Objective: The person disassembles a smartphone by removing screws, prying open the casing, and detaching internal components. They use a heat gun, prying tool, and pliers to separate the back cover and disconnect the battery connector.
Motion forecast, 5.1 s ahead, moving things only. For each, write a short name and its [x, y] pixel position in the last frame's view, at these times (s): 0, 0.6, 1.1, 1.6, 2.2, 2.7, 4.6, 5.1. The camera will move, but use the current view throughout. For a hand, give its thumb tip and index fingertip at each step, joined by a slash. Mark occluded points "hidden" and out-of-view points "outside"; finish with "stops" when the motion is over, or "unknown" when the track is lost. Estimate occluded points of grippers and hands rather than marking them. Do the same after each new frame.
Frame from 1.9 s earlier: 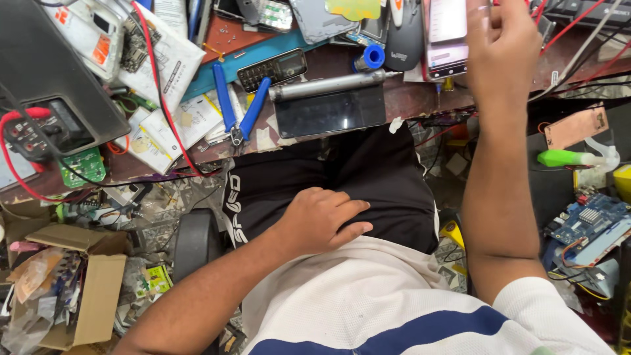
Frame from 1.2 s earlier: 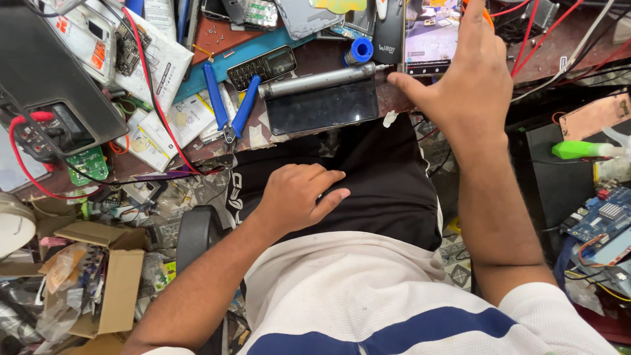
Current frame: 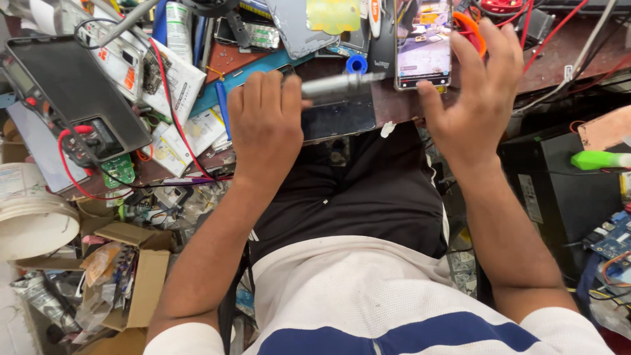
smartphone with exposed battery: [323, 118] [323, 118] [323, 118] [323, 130] [289, 147] [269, 168] [296, 139] [316, 142]
gray electric screwdriver: [325, 87] hidden hidden hidden hidden hidden hidden [394, 176]
right hand: [418, 85]/[456, 44] [344, 160]/[350, 140] [356, 158]/[360, 144] [365, 159]/[378, 135] [371, 174]/[380, 141] [345, 192]/[349, 191] [495, 19]/[499, 27] [370, 165]/[387, 152]

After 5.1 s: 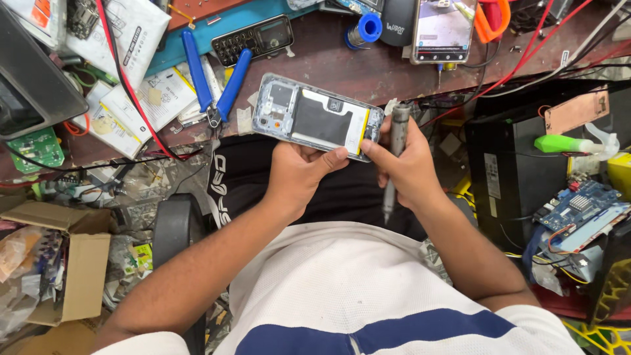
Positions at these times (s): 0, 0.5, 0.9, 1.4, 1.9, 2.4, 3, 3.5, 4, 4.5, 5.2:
smartphone with exposed battery: [317, 117] [303, 104] [306, 94] [306, 87] [304, 84] [306, 83] [304, 83] [298, 84] [307, 77] stops
gray electric screwdriver: [395, 158] [390, 136] [408, 139] [482, 120] [489, 109] [463, 96] [446, 100] [396, 57] [416, 82] [432, 86] [451, 74]
left hand: [343, 150]/[334, 129] [340, 158]/[330, 150] [338, 130]/[328, 80] [335, 119]/[321, 76] [335, 110]/[329, 76] [334, 101]/[337, 89] [334, 101]/[334, 89] [337, 103]/[338, 87] [352, 110]/[345, 86] [356, 111]/[351, 84] [349, 99]/[341, 92]
right hand: [366, 144]/[384, 130] [357, 137]/[380, 112] [398, 135]/[401, 101] [478, 116]/[544, 89] [496, 105]/[528, 95] [450, 99]/[516, 81] [427, 104]/[513, 84] [366, 76]/[431, 14] [381, 96]/[439, 63] [401, 95]/[480, 73] [467, 68]/[517, 62]

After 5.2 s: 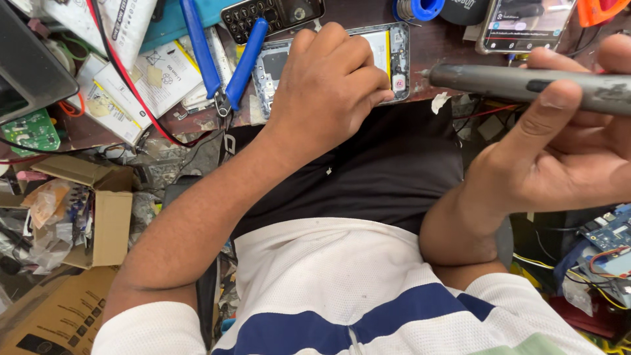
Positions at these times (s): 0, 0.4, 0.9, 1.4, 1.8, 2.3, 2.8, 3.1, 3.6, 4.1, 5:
gray electric screwdriver: [532, 86] [525, 81] [529, 82] [533, 85] [519, 89] [489, 82] [492, 86] [535, 120] [570, 99] [540, 77] [517, 77]
left hand: [386, 99]/[377, 91] [387, 97]/[378, 91] [389, 96]/[378, 90] [393, 93]/[378, 89] [389, 94]/[379, 85] [381, 90]/[370, 84] [380, 90]/[372, 81] [381, 88]/[375, 77] [376, 78]/[373, 75] stops
right hand: [559, 83]/outside [536, 77]/outside [537, 81]/outside [532, 82]/outside [463, 77]/[589, 93] [431, 80]/[548, 74] [433, 84]/[557, 85] [466, 119]/outside [556, 104]/outside [509, 74]/outside [475, 74]/outside

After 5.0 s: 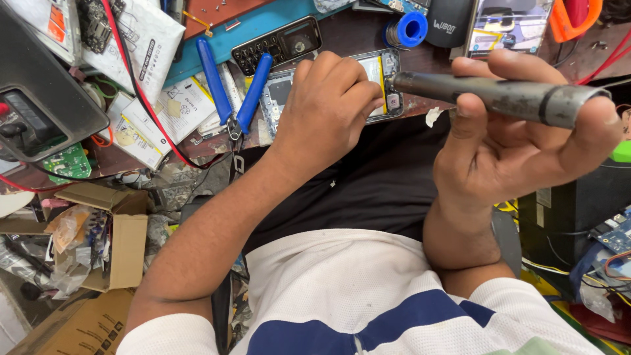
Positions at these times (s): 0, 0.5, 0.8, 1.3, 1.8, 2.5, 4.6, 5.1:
smartphone with exposed battery: [330, 93] [332, 92] [334, 95] [335, 94] [336, 93] [335, 95] [332, 104] [378, 144]
gray electric screwdriver: [498, 97] [504, 96] [464, 44] [478, 24] [496, 38] [527, 71] hidden hidden
left hand: [380, 103]/[375, 98] [375, 101]/[380, 95] [378, 96]/[368, 91] [376, 90]/[370, 84] [377, 91]/[373, 83] [372, 94]/[373, 87] [354, 141]/[353, 83] [402, 187]/[409, 128]
right hand: [462, 95]/[613, 112] [473, 94]/[609, 116] [439, 47]/[535, 22] [429, 36]/outside [496, 34]/[602, 17] [611, 77]/[588, 52] [458, 44]/[479, 8] [410, 181]/[401, 153]

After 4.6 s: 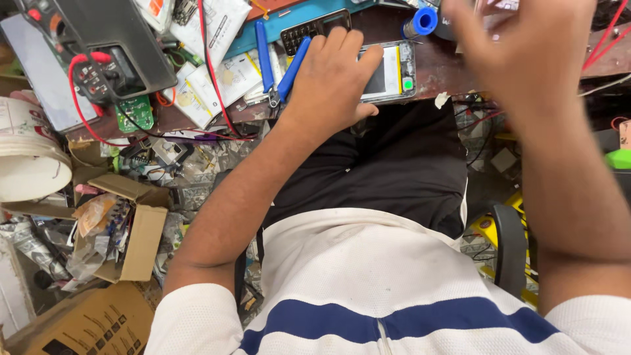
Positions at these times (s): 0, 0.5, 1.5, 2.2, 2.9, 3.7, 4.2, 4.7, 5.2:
smartphone with exposed battery: [355, 75] [392, 109] [434, 168] [427, 160] [416, 158] [403, 168] [396, 172] [382, 167] [378, 163]
left hand: [371, 113]/[374, 54] [412, 143]/[419, 75] [392, 165]/[360, 144] [370, 134]/[360, 119] [368, 134]/[361, 127] [381, 158]/[376, 153] [397, 183]/[371, 158] [391, 169]/[367, 152] [386, 165]/[363, 145]
right hand: [458, 9]/outside [419, 149]/[412, 129] [457, 178]/[456, 163] [444, 172]/[445, 154] [432, 170]/[427, 151] [395, 168]/[391, 153] [397, 175]/[385, 158] [377, 178]/[374, 167] [372, 176]/[369, 169]

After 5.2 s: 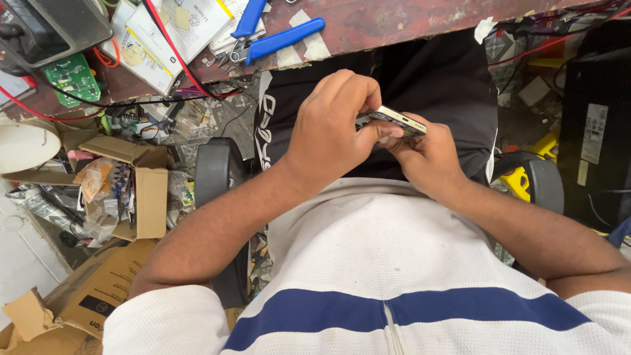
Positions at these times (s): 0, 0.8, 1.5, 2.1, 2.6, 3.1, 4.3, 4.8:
smartphone with exposed battery: [390, 123] [380, 115] [378, 110] [384, 108] [385, 107] [384, 106] [382, 110] [334, 101]
left hand: [401, 128]/[371, 105] [384, 111]/[357, 99] [386, 109]/[352, 97] [391, 109]/[359, 87] [387, 105]/[355, 89] [390, 103]/[354, 84] [382, 79]/[388, 71] [271, 52]/[367, 43]
right hand: [382, 136]/[378, 127] [373, 126]/[372, 124] [374, 124]/[374, 118] [376, 126]/[376, 119] [375, 122]/[376, 118] [374, 121]/[373, 110] [466, 68]/[437, 54] unknown

